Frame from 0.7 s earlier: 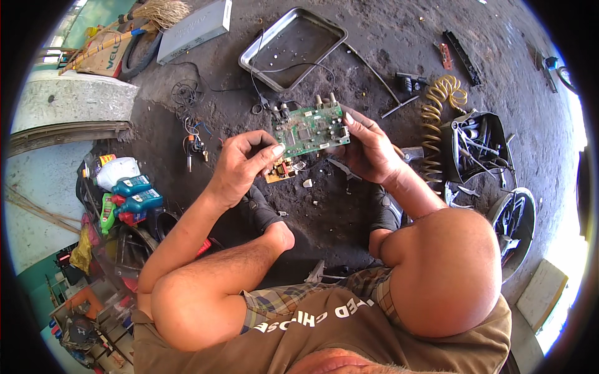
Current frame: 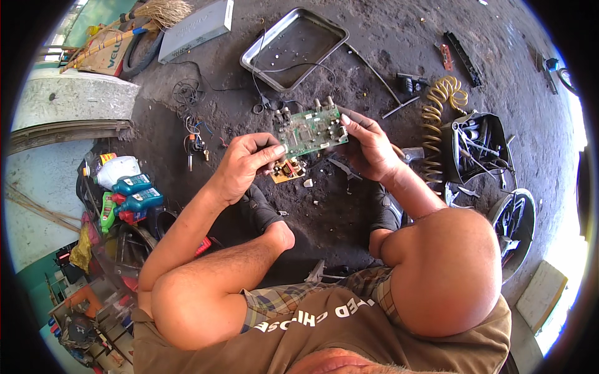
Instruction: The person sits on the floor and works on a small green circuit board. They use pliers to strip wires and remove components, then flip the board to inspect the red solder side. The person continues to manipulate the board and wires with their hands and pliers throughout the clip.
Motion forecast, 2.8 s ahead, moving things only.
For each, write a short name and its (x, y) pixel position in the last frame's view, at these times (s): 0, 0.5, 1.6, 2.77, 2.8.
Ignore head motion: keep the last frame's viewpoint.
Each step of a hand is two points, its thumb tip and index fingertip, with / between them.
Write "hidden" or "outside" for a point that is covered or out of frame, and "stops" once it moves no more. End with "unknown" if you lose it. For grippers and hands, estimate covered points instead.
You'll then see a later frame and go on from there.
green circuit board: (312, 131) (288, 114) (293, 100) (311, 117) (311, 117)
red-handled pliers: hidden (366, 138) (329, 148) (339, 127) (336, 127)
left hand: (280, 148)/(282, 157) (276, 146)/(282, 149) (279, 139)/(284, 140) (287, 149)/(285, 147) (288, 150)/(285, 147)
right hand: (346, 114)/(327, 109) (375, 150)/(379, 132) (330, 167)/(328, 163) (336, 152)/(331, 140) (334, 153)/(329, 138)

